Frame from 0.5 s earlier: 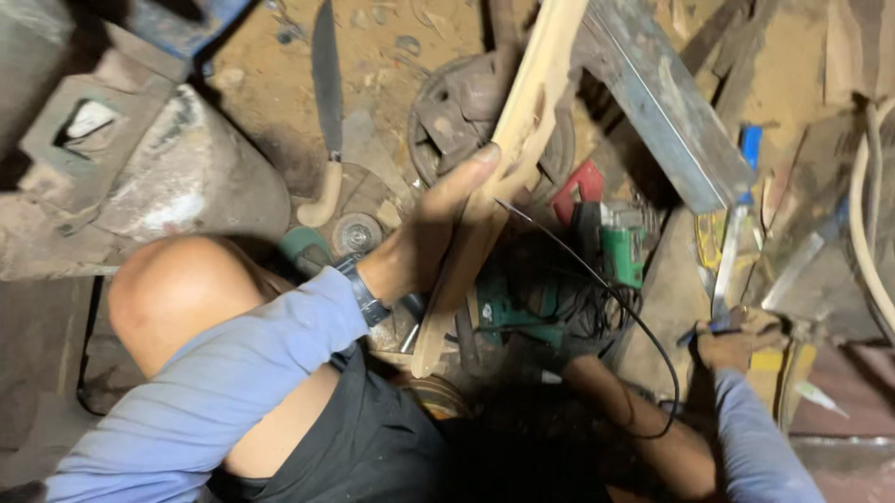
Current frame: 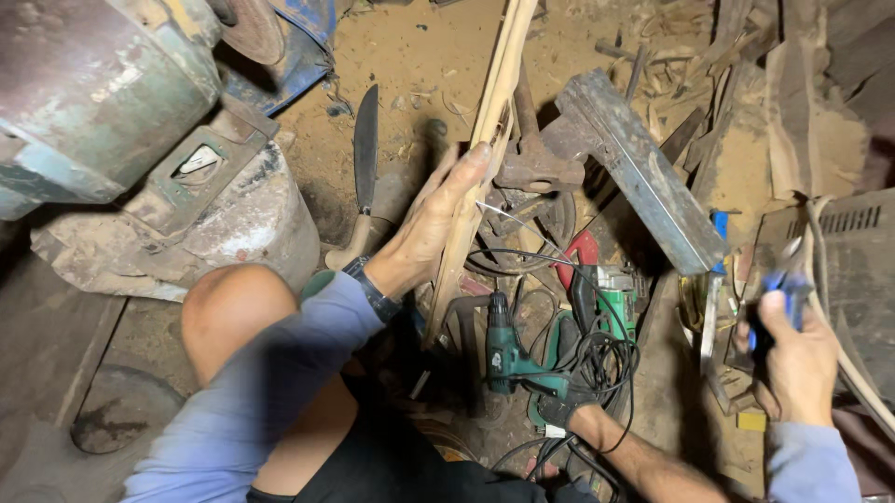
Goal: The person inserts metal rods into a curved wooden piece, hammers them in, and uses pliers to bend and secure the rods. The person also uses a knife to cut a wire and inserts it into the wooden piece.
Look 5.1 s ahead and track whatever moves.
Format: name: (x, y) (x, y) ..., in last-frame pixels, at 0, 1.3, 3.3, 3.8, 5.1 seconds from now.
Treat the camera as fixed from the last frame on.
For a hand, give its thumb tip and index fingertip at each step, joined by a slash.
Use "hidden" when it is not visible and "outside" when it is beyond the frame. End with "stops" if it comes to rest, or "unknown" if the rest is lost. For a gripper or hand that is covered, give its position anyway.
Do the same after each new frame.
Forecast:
long curved wooden piece: (480, 168) (419, 162) hidden (429, 132) (462, 205)
blue-handled pliers: (780, 293) (423, 310) (470, 350) hidden (391, 337)
left hand: (471, 157)/(472, 148) (382, 158)/(459, 168) unknown
right hand: (782, 294)/(764, 297) (474, 308)/(409, 307) (452, 355)/(477, 343) (458, 251)/(427, 213) (505, 195)/(514, 192)

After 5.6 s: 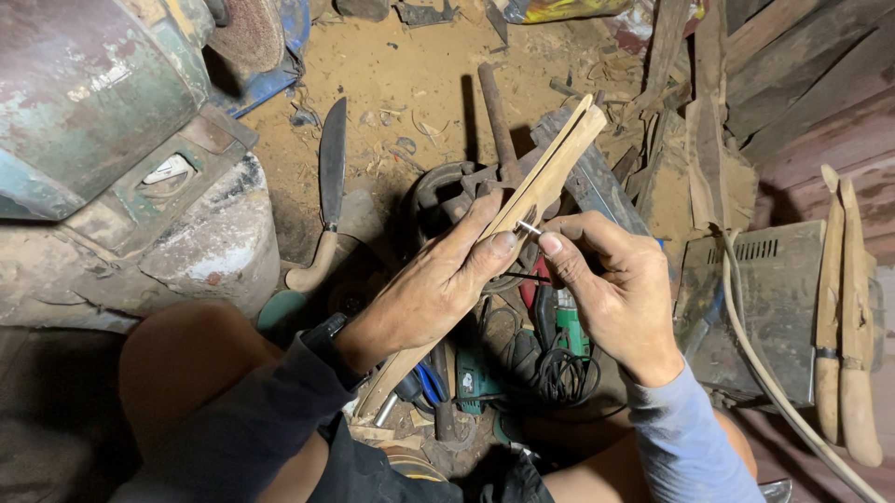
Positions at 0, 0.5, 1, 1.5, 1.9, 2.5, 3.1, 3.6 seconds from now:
long curved wooden piece: (496, 245) (495, 243) (494, 242) (493, 260) (502, 252) (502, 266) stops
short metal pin: (530, 228) (531, 227) (529, 226) (527, 238) (534, 245) (527, 260) (526, 266) (527, 273)
left hand: (508, 238)/(505, 193) (506, 239)/(501, 193) (505, 239)/(498, 193) (501, 284)/(496, 234) (500, 283)/(497, 227) (492, 298)/(493, 253) (494, 303)/(492, 260) (494, 309)/(493, 262)
right hand: (546, 240)/(547, 236) (548, 240)/(548, 239) (544, 240)/(544, 239) (542, 253)/(540, 241) (546, 259)/(534, 258) (551, 279)/(547, 269) (544, 285)/(539, 270) (540, 285)/(535, 278)

